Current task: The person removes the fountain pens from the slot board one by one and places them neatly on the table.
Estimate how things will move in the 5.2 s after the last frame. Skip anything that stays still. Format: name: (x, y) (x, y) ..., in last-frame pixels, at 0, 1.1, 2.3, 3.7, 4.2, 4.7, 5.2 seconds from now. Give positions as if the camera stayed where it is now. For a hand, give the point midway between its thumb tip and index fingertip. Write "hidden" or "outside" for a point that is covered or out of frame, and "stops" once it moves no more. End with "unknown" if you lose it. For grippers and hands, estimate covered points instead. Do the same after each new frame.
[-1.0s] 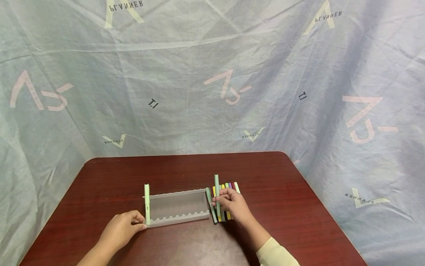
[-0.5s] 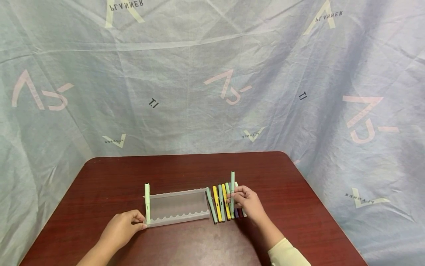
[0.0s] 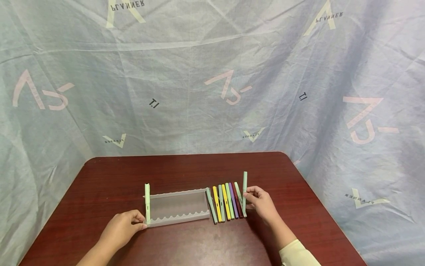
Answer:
right hand: (246, 193) (248, 198) (248, 191) (186, 205) (168, 206) (155, 207) (148, 208)

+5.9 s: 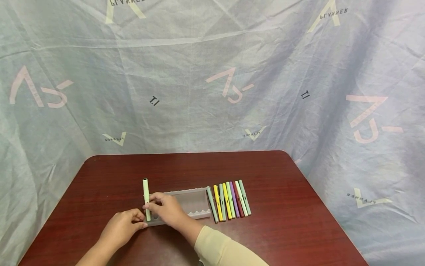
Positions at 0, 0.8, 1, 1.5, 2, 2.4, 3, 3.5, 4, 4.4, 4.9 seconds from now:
pale mint fountain pen: (147, 199) (160, 202) (163, 201) (169, 200) (175, 199) (180, 198) (188, 197) (195, 196) (202, 196) (206, 195) (213, 194)
right hand: (147, 205) (160, 207) (163, 206) (169, 204) (175, 204) (180, 203) (188, 202) (195, 200) (203, 199) (207, 198) (214, 197)

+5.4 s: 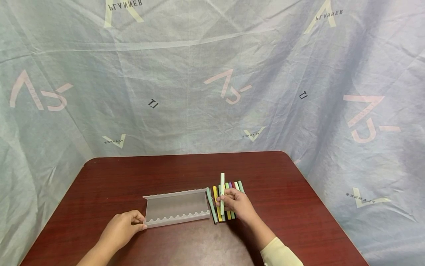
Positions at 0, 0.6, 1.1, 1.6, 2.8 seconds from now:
pale mint fountain pen: (222, 194) (236, 193) (246, 193) (252, 195) (248, 196)
right hand: (223, 197) (238, 195) (248, 193) (253, 195) (252, 198)

